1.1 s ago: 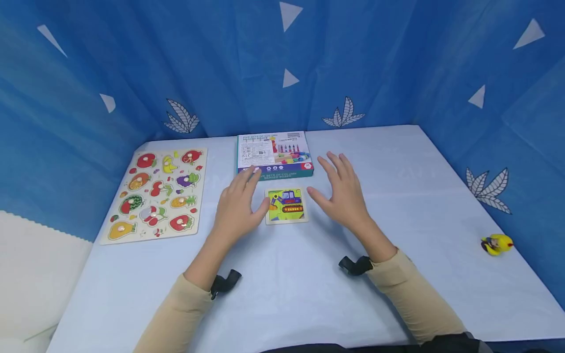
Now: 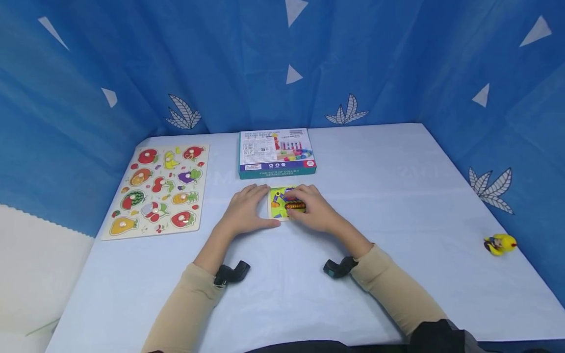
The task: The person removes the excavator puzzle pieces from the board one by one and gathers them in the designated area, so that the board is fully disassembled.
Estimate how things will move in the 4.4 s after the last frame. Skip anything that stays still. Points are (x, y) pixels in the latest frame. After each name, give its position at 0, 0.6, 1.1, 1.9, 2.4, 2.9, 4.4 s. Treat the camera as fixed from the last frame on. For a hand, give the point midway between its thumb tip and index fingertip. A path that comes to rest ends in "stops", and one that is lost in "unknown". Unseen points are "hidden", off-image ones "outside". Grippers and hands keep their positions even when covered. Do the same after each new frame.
yellow-green jigsaw corner piece: (276, 213) (276, 213) (275, 212) (277, 209) (278, 208) (297, 202) (350, 187)
right hand: (284, 205) (274, 212) (274, 211) (273, 212) (275, 210) (293, 202) (350, 188)

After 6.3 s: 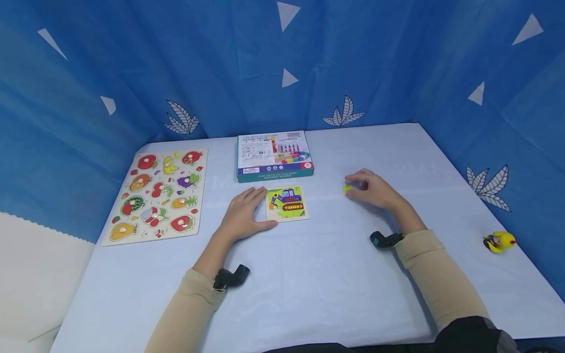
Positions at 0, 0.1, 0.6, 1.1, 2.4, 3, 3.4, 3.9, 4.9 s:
right hand: (347, 187) (344, 185) (315, 189) (279, 201) (271, 205) stops

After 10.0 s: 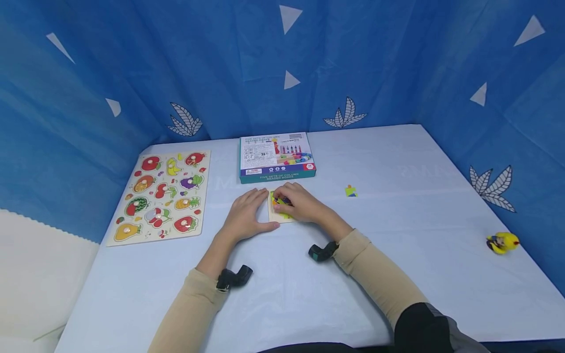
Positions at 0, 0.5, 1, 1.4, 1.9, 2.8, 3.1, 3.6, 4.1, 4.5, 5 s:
yellow-green jigsaw piece with blue and orange marks: (277, 202) (278, 201) (278, 203) (279, 204) (280, 203) (280, 204) (280, 204) (280, 204) (290, 196) (323, 182) (348, 169)
right hand: (272, 204) (272, 204) (273, 205) (275, 205) (276, 205) (275, 207) (275, 207) (273, 207) (285, 199) (319, 183) (346, 169)

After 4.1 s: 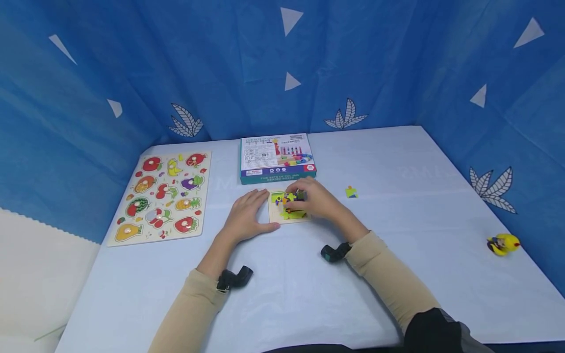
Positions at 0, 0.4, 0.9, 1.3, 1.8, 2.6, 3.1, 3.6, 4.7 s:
yellow-green jigsaw piece with blue and orange marks: (290, 197) (323, 183) (348, 170) (348, 173) stops
right hand: (285, 200) (319, 184) (346, 170) (346, 172) (345, 175) (347, 174) (336, 173) (295, 191) (273, 200)

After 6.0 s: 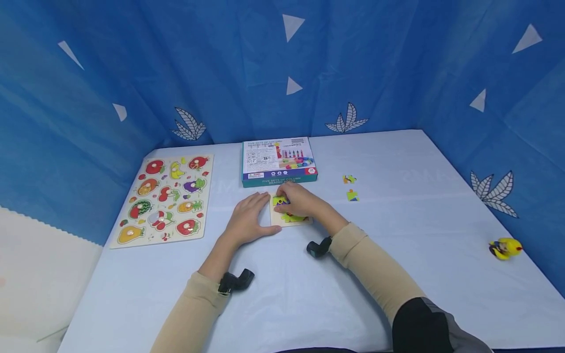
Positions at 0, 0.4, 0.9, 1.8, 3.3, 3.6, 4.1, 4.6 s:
yellow-green jigsaw piece with dark mark: (278, 200) (278, 200) (278, 201) (277, 201) (329, 183) (344, 168) (344, 158) (344, 164)
right hand: (275, 203) (274, 204) (273, 204) (271, 204) (324, 186) (342, 170) (342, 159) (342, 164)

